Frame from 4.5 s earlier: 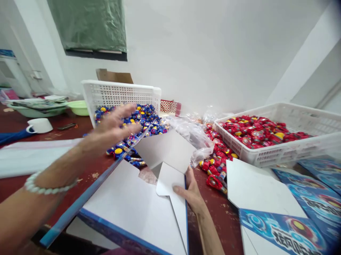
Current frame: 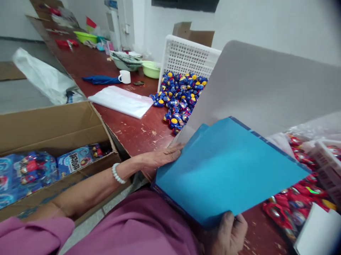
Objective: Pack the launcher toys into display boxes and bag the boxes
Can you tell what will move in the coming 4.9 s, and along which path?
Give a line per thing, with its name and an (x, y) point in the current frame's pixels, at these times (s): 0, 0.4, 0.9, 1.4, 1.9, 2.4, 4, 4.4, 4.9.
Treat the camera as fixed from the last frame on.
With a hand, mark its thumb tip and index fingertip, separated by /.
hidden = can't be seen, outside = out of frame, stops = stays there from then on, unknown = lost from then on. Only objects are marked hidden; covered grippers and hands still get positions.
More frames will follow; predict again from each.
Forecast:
blue and white cardboard display box: (218, 166) (223, 170) (201, 167) (204, 164) (197, 167) (198, 173) (194, 171) (190, 173) (192, 180)
left hand: (181, 155)/(188, 148) (185, 164)/(197, 158) (174, 160)/(177, 148) (179, 169)/(186, 152) (174, 167)/(174, 146) (173, 167)/(174, 148) (183, 137)/(193, 136) (188, 139)/(192, 140) (192, 183)/(197, 165)
right hand: (229, 212)/(229, 210) (219, 217)/(227, 204) (212, 206)/(215, 201) (230, 155)/(245, 138) (230, 150)/(230, 144) (218, 153)/(214, 157) (219, 160)/(219, 153) (215, 160)/(213, 153) (210, 166)/(205, 159)

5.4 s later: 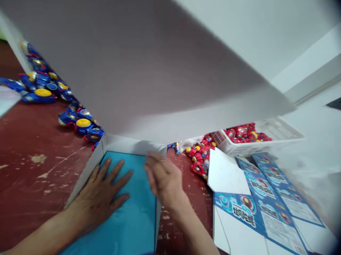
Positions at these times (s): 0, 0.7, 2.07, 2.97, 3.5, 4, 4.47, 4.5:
blue and white cardboard display box: (125, 191) (128, 198) stops
red launcher toy: hidden hidden (111, 188) (62, 225) (83, 177) (108, 167) (119, 170) (119, 170)
red launcher toy: hidden hidden (227, 177) (144, 158) (140, 159) (138, 159) (143, 159) (143, 160)
left hand: (124, 191)/(131, 173) (131, 184)/(140, 169) (123, 179)/(117, 176) (78, 200)/(98, 196) (107, 182)/(100, 157) (123, 162)/(127, 152) (127, 166)/(132, 159) (127, 166)/(133, 159)
right hand: (150, 166)/(145, 158) (175, 180)/(172, 172) (223, 171)/(230, 158) (145, 159)/(148, 145) (135, 166)/(132, 153) (135, 163)/(133, 150) stops

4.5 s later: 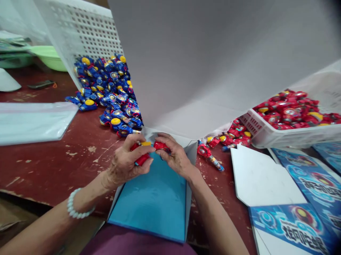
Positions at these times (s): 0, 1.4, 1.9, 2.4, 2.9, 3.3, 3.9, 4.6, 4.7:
red launcher toy: (141, 152) hidden (144, 138) stops
red launcher toy: hidden hidden hidden (186, 144) (184, 142) (189, 144) (188, 148) (186, 153) (186, 153)
blue launcher toy: hidden hidden hidden (109, 102) (150, 137) (147, 127) (155, 148) (219, 163) (205, 163)
left hand: (149, 152)/(153, 146) (152, 137)/(156, 128) (126, 114)/(118, 112) (114, 106)/(106, 97) (150, 141)/(153, 125) (152, 133)/(149, 118) (154, 153)/(154, 140) (123, 137)/(118, 127) (124, 137)/(119, 129)

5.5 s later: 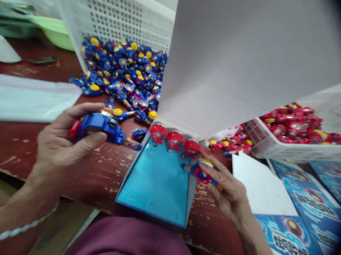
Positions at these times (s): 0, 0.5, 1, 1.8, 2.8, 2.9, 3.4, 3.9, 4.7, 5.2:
blue launcher toy: (202, 171) (205, 179) (201, 190) (191, 175) (192, 175) (191, 175) (192, 172) stops
blue launcher toy: (100, 127) (118, 135) (116, 142) (151, 151) (147, 163) (148, 154) (151, 151) stops
blue launcher toy: (139, 135) (139, 135) (139, 135) (139, 135) (139, 135) (139, 135) (139, 135) (139, 135) (105, 132) (112, 179)
red launcher toy: hidden hidden hidden hidden hidden hidden hidden (211, 148) (227, 163) (248, 189)
left hand: (113, 134)/(102, 107) (125, 141)/(119, 117) (125, 148)/(118, 122) (152, 163)/(163, 145) (147, 168)/(160, 153) (149, 164)/(160, 151) (149, 156)/(161, 143) (138, 135)/(139, 122) (113, 129)/(107, 125) (121, 179)/(130, 165)
right hand: (205, 179)/(202, 164) (207, 188)/(203, 176) (206, 197)/(202, 181) (190, 180)/(191, 166) (192, 180)/(192, 165) (193, 180)/(192, 165) (203, 177)/(200, 162) (208, 150)/(213, 142) (222, 163)/(228, 156) (252, 182)/(250, 181)

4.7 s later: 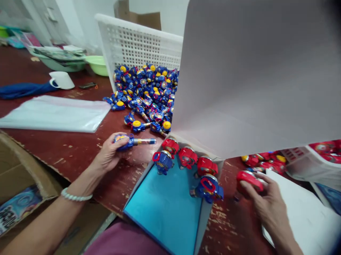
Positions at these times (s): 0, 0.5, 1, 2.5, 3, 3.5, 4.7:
blue launcher toy: (126, 142) (130, 185) (141, 186) (148, 185) (140, 182) hidden hidden
red launcher toy: (249, 182) (280, 219) (269, 241) (179, 185) (184, 182) (165, 176) (135, 194)
small yellow toy cap: hidden hidden (271, 216) (166, 195) (166, 195) (166, 195) hidden
left hand: (133, 140)/(128, 136) (137, 186)/(145, 174) (146, 189)/(161, 182) (149, 192)/(157, 175) (136, 206)/(147, 197) (172, 192)/(179, 153) (146, 211)/(145, 185)
right hand: (242, 181)/(250, 173) (286, 210)/(282, 209) (263, 250)/(286, 215) (177, 181)/(184, 166) (181, 187)/(188, 168) (188, 194)/(195, 163) (160, 215)/(161, 203)

